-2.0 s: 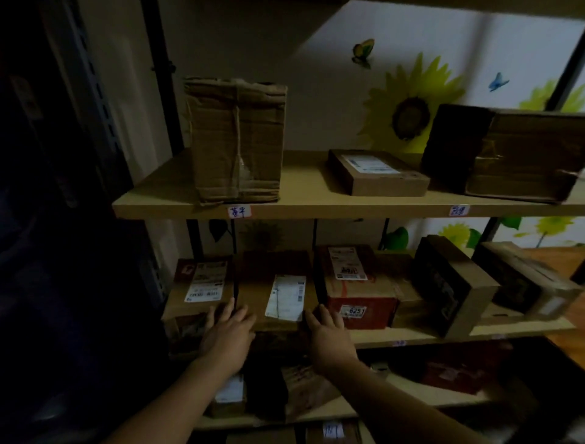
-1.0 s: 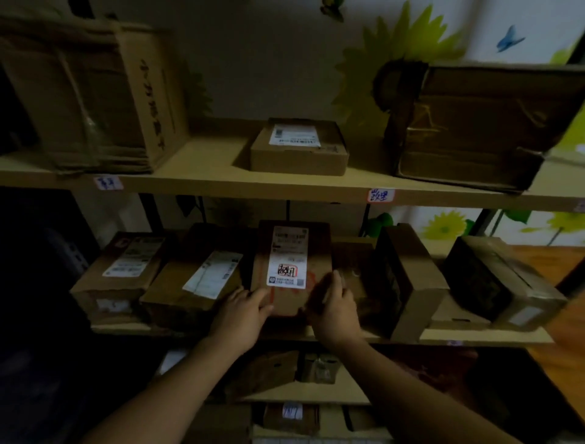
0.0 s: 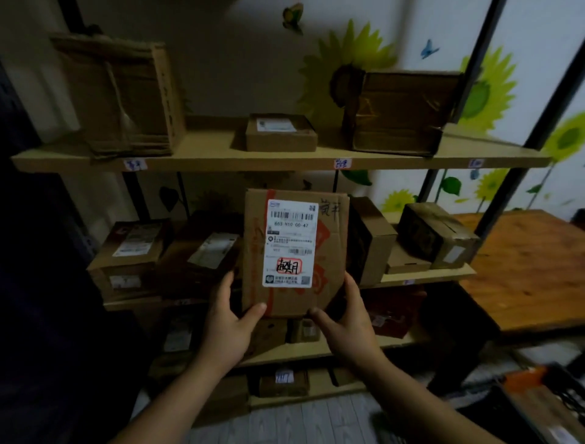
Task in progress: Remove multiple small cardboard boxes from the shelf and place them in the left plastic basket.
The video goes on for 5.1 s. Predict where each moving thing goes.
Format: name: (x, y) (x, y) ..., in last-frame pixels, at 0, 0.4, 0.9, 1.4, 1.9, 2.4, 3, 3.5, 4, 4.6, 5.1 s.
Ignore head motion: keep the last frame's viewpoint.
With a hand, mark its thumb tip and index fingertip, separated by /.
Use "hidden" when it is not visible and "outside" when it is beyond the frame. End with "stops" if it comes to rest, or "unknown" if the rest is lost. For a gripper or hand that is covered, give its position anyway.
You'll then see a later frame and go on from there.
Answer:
cardboard box with red print and red sides: (294, 254) (481, 299) outside outside outside outside outside outside outside hidden hidden
left hand: (263, 301)/(235, 265) (428, 349)/(373, 291) outside outside outside/(561, 426) outside outside outside/(507, 432) outside/(492, 418) (414, 329)/(372, 290) (328, 255)/(313, 230)
right hand: (309, 306)/(335, 262) (483, 370)/(517, 318) outside outside outside outside outside/(484, 440) outside/(539, 422) outside/(564, 402) (450, 317)/(426, 288) (340, 266)/(339, 239)

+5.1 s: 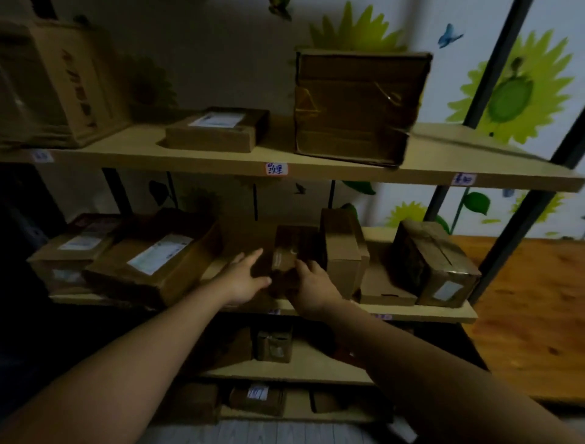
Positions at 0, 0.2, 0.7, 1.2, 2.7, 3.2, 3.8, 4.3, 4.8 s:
small 'clap o claps' cardboard box: (294, 255) (291, 254) (265, 263) (249, 275) (231, 236) (228, 249) (223, 244) (273, 239) (379, 306)
left hand: (270, 276)/(262, 244) (277, 265)/(274, 241) (249, 272)/(244, 262) (237, 294)/(222, 275) (199, 243)/(201, 222) (199, 251)/(197, 230) (210, 269)/(213, 249) (224, 243)/(203, 229) (334, 275)/(312, 239)
right hand: (283, 290)/(293, 258) (284, 292)/(295, 262) (273, 282)/(281, 268) (258, 298)/(272, 274) (241, 261)/(262, 230) (238, 249)/(262, 229) (235, 266)/(260, 226) (316, 226)/(331, 222) (409, 363)/(452, 332)

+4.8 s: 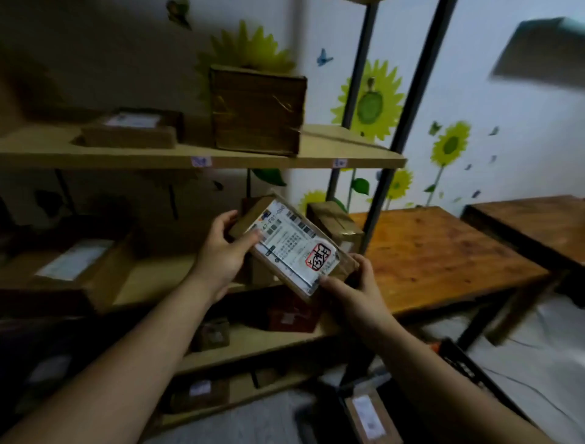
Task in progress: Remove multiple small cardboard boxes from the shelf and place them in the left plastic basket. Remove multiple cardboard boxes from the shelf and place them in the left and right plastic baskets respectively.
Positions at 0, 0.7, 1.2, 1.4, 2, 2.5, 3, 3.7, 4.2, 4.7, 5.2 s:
small 'clap o claps' cardboard box: (292, 247) (567, 333) (523, 345) (507, 346) (437, 394) (404, 409) (406, 409) (413, 411) stops
square tan cardboard box with blue-topped label: (261, 239) (261, 239) (261, 239) (261, 239) (261, 239) (261, 239) (261, 239) (261, 239) (261, 239) (261, 239) (242, 227)
left hand: (260, 233)/(240, 212) (565, 370)/(507, 318) (509, 361)/(485, 335) (494, 365)/(479, 344) (416, 428)/(395, 401) outside/(378, 416) outside/(379, 417) (420, 413)/(380, 376) (341, 349)/(298, 310) (265, 250)/(241, 222) (237, 234)/(231, 231)
right hand: (315, 279)/(338, 256) outside (535, 392)/(532, 341) (514, 391)/(508, 342) (438, 421)/(439, 388) (402, 432)/(402, 406) (402, 430)/(401, 407) (434, 381)/(419, 353) (372, 311)/(361, 283) (296, 251)/(284, 218) (245, 253)/(248, 229)

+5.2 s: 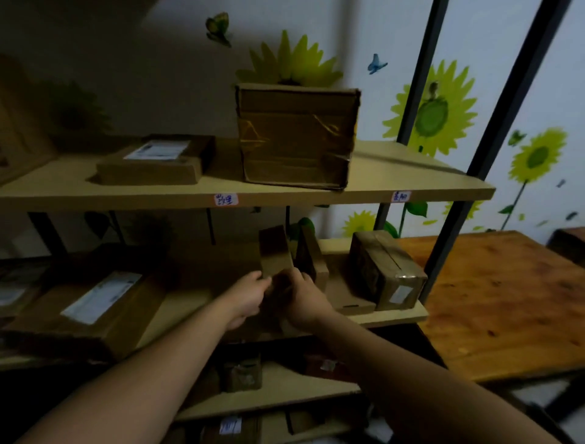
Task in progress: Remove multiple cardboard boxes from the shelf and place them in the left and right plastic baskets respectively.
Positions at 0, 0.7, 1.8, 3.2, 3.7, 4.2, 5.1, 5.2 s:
square tan cardboard box with blue-topped label: (276, 265) (240, 294) (231, 288) outside outside outside outside outside
left hand: (268, 279)/(262, 272) (222, 318)/(203, 302) (190, 351)/(154, 303) outside outside outside outside outside
right hand: (276, 304)/(281, 272) (253, 297)/(275, 271) (255, 344)/(288, 286) unknown

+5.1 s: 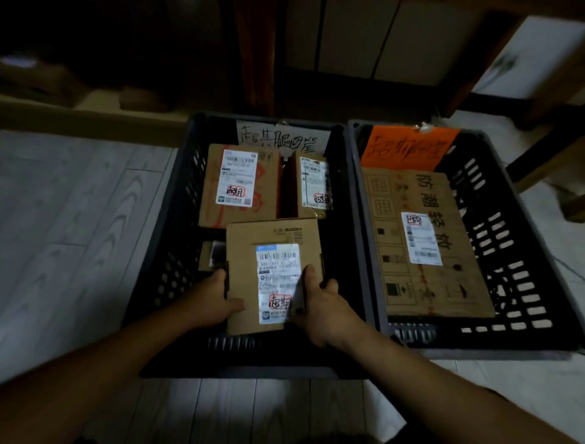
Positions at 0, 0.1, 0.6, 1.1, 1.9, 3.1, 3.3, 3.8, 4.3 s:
square tan cardboard box with blue-topped label: (274, 276) (276, 280) (285, 275) (285, 273) (285, 284) stops
left hand: (242, 306)/(232, 280) (244, 311)/(236, 286) (258, 318)/(271, 266) (266, 312)/(262, 258) unknown
right hand: (289, 313)/(310, 265) (288, 319)/(309, 277) (287, 303)/(305, 273) (281, 303)/(300, 273) unknown

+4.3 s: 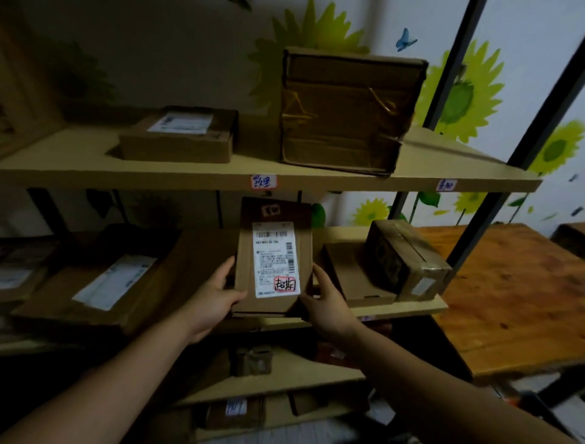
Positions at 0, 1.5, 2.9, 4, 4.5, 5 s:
thin flat cardboard box with small sticker: (273, 257) outside outside outside outside outside
left hand: (246, 293)/(234, 254) outside outside outside outside outside/(445, 411)
right hand: (293, 291)/(306, 259) outside outside outside outside outside/(488, 395)

